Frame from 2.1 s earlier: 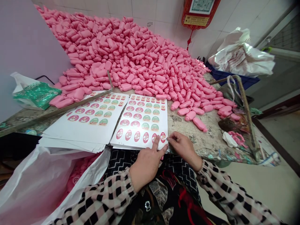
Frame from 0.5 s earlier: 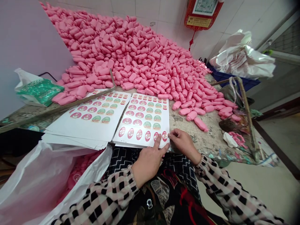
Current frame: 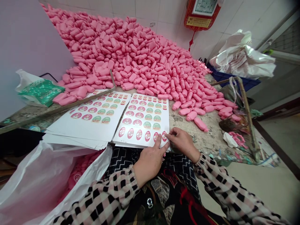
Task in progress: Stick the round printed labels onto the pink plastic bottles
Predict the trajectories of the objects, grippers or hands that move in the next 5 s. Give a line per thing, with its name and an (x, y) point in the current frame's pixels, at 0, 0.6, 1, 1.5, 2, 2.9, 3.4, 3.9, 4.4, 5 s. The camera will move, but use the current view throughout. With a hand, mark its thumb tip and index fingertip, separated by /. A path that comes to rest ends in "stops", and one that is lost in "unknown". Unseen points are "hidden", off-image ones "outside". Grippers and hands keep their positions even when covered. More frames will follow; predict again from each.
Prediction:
pink plastic bottle: hidden hidden hidden (153, 142) (153, 142) (149, 142) (74, 154) hidden hidden hidden
pink plastic bottle: (201, 124) (201, 124) (201, 124) (201, 124) (201, 124) (201, 124) (201, 124) (202, 122) (152, 156) (154, 157)
pink oval label: (165, 136) (164, 135) (171, 129) (155, 141) (154, 143) (150, 145) (73, 155) hidden hidden hidden
small metal picking tool: hidden hidden hidden hidden hidden (173, 135) (203, 132) (208, 129) (163, 140) hidden
left hand: (161, 156)/(170, 141) (161, 157)/(170, 142) (161, 158)/(169, 142) (150, 125)/(160, 129) (149, 126)/(160, 128) (153, 133)/(156, 130) (96, 159)/(85, 139) unknown
right hand: (167, 134)/(170, 136) (167, 132)/(171, 134) (174, 126)/(177, 129) (161, 139)/(163, 142) (158, 142)/(161, 144) (171, 138)/(172, 139) (196, 131)/(198, 133) (201, 130)/(202, 125) (165, 143)/(160, 141) (163, 134)/(163, 135)

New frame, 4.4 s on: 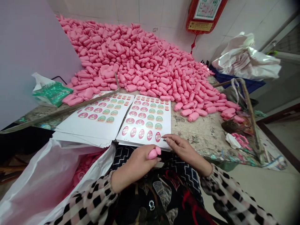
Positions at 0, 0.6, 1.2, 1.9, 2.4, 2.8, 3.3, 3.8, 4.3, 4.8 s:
pink plastic bottle: (153, 154) (156, 155) (157, 154) (157, 155) (158, 154) (158, 154) (158, 154) (157, 154) (155, 155) (140, 140)
pink oval label: (158, 136) (158, 136) (158, 136) (158, 136) (158, 136) (158, 136) (158, 136) (157, 138) (157, 132) (154, 124)
left hand: (160, 160)/(164, 153) (154, 156)/(161, 144) (155, 156)/(162, 144) (154, 156)/(162, 143) (155, 156)/(162, 143) (155, 156)/(162, 143) (155, 156)/(162, 143) (155, 156)/(163, 141) (156, 155)/(163, 143) (141, 124)/(152, 129)
right hand: (166, 142)/(162, 140) (165, 133)/(165, 135) (165, 134)/(165, 135) (165, 136)/(165, 138) (165, 136)/(165, 138) (165, 137)/(164, 139) (164, 134)/(164, 137) (161, 135)/(163, 137) (160, 130)/(164, 133) (158, 123)/(162, 125)

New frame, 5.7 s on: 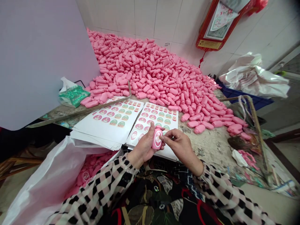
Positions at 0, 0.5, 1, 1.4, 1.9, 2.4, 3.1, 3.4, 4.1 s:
pink plastic bottle: (157, 139) (128, 140) hidden hidden hidden hidden hidden hidden hidden
pink plastic bottle: (200, 129) (200, 129) (201, 125) (167, 149) (153, 153) (153, 159) (153, 159) (154, 160) (152, 157)
pink oval label: (158, 139) (128, 141) hidden hidden hidden hidden hidden hidden hidden
pink oval label: (157, 143) (157, 143) (157, 143) (157, 143) (157, 143) (157, 143) (157, 143) (156, 143) (160, 136)
small metal picking tool: hidden (183, 133) (176, 135) (171, 137) (165, 140) (161, 140) (162, 144) hidden hidden
left hand: (154, 124)/(164, 129) (136, 135)/(135, 133) (105, 146)/(103, 143) (174, 157)/(177, 143) (153, 156)/(158, 150) (152, 159)/(158, 150) stops
right hand: (163, 136)/(165, 139) (179, 133)/(181, 132) (198, 133)/(197, 131) (179, 152)/(171, 143) (165, 140)/(163, 140) (162, 139)/(163, 141) (162, 143)/(162, 146) (159, 141)/(162, 145) (164, 134)/(167, 137)

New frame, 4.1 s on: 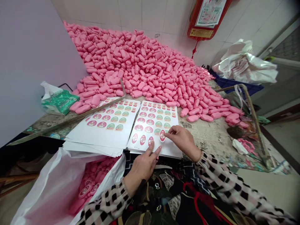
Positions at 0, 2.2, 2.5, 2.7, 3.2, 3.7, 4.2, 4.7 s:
pink plastic bottle: (193, 118) hidden (174, 130) (152, 154) (147, 153) (149, 158) (151, 157) (152, 157)
small metal picking tool: hidden hidden (175, 139) (169, 138) (157, 138) (156, 139) (155, 141) hidden
left hand: (154, 161)/(161, 148) (122, 152)/(121, 145) (151, 136)/(157, 139) (154, 141)/(156, 140) (150, 156)/(154, 148) (149, 162)/(155, 148) stops

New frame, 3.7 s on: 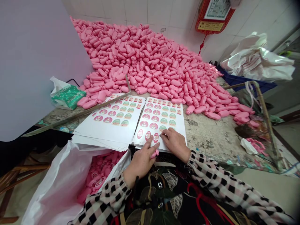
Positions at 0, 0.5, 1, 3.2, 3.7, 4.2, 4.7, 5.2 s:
pink plastic bottle: (190, 110) (190, 110) (190, 110) (190, 110) (191, 110) (151, 155) (147, 152) (148, 153)
small metal picking tool: (161, 135) (161, 137) hidden hidden hidden hidden (153, 132) (152, 133)
right hand: (162, 135)/(163, 136) (162, 137)/(162, 139) (158, 136)/(162, 138) (183, 121)/(183, 120) (192, 113)/(190, 109) (159, 139)/(152, 134) (155, 132)/(155, 133) (154, 133)/(155, 135)

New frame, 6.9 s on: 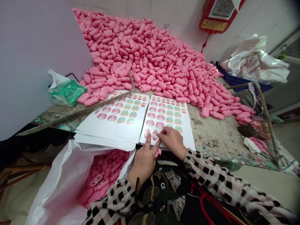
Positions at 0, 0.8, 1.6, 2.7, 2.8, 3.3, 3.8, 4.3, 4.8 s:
pink plastic bottle: (158, 153) (145, 143) (151, 142) hidden hidden hidden hidden hidden hidden
pink plastic bottle: (205, 111) (205, 111) (205, 111) (206, 111) (207, 112) (159, 141) (148, 150) (150, 152) (151, 151)
pink oval label: (155, 136) (152, 138) (151, 141) hidden hidden hidden hidden hidden hidden
left hand: (154, 153)/(160, 140) (138, 127)/(151, 130) (143, 126)/(158, 130) unknown
right hand: (159, 134)/(161, 136) (157, 134)/(161, 136) (156, 138)/(159, 140) (205, 109)/(209, 110) (205, 111)/(210, 110) (162, 138)/(161, 131) (155, 129)/(154, 129) (154, 130)/(154, 131) (154, 133)/(153, 135)

